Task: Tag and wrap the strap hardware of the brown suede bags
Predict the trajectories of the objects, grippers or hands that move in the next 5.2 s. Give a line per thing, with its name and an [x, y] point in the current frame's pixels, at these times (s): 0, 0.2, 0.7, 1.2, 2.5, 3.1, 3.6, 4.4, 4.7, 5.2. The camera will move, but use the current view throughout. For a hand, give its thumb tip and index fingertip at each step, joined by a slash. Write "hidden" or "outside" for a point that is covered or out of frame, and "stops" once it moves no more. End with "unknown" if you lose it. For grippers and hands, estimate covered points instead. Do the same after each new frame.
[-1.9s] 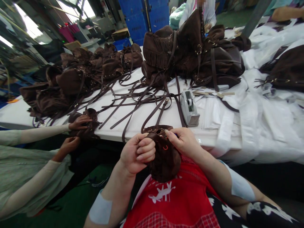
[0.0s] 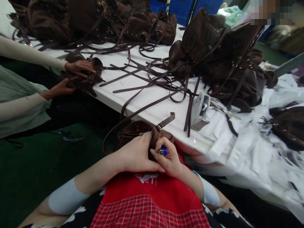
brown suede fringed bag: [147, 138] [151, 141] [152, 144] [149, 142] [150, 146] [152, 144] [154, 145] [153, 145] [155, 148] [153, 148]
blue lighter: [163, 151] [165, 151] [173, 128] [170, 142] [165, 136] [167, 132] stops
left hand: [161, 168]/[160, 144] [155, 160]/[160, 147] [150, 149]/[158, 144] [147, 136]/[150, 135] [150, 138]/[149, 136] [150, 138]/[150, 135] [153, 136]/[154, 133] [153, 137]/[154, 135] stops
right hand: [152, 152]/[158, 153] [157, 155]/[162, 154] [168, 130]/[167, 122] [160, 143]/[162, 144] [166, 132]/[165, 143] [159, 128]/[165, 140] [160, 128]/[166, 139] [160, 128]/[166, 139] [159, 128]/[165, 140] [161, 127]/[166, 140]

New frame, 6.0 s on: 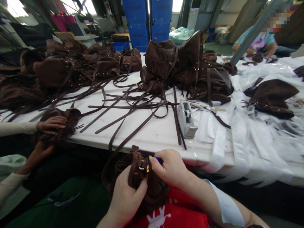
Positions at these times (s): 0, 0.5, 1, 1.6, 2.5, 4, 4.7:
brown suede fringed bag: [149, 187] [151, 189] [144, 186] [145, 188] [151, 199] [157, 194] [156, 195]
blue lighter: [158, 161] [161, 166] [158, 204] [162, 188] [166, 148] [158, 165] [157, 167]
left hand: [145, 174]/[145, 168] [140, 176]/[140, 167] [140, 177]/[140, 169] [139, 169]/[136, 158] [146, 192]/[152, 178] [152, 187]/[157, 171] [152, 189]/[157, 173]
right hand: [149, 160]/[159, 169] [152, 174]/[155, 173] [151, 215]/[152, 208] [155, 199]/[169, 193] [163, 147]/[170, 157] [156, 162]/[163, 173] [154, 162]/[162, 174]

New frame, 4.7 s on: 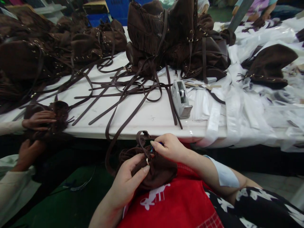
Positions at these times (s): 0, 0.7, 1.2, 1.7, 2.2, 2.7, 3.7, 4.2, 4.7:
brown suede fringed bag: [154, 170] [155, 170] [154, 170] [156, 168] [141, 174] [135, 182] [124, 100] [144, 98] [149, 98]
blue lighter: [154, 147] [153, 148] [156, 144] [153, 140] [201, 105] [192, 100] stops
left hand: [150, 166]/[154, 152] [150, 166]/[153, 152] [150, 165]/[154, 152] [146, 165]/[149, 152] [140, 161]/[144, 150] [146, 180]/[154, 168] [141, 124]/[148, 114] [154, 120]/[153, 125] [150, 117]/[150, 121]
right hand: [150, 143]/[159, 152] [148, 144]/[155, 154] [147, 144]/[155, 153] [151, 139]/[156, 148] [200, 104]/[205, 99] [149, 145]/[134, 139] [162, 142]/[160, 139] unknown

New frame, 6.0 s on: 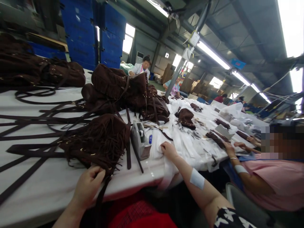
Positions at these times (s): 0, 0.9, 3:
brown suede fringed bag: [97, 142] [103, 154] [99, 155]
left hand: [105, 169]/[104, 178] outside outside
right hand: [162, 147]/[160, 148] outside outside

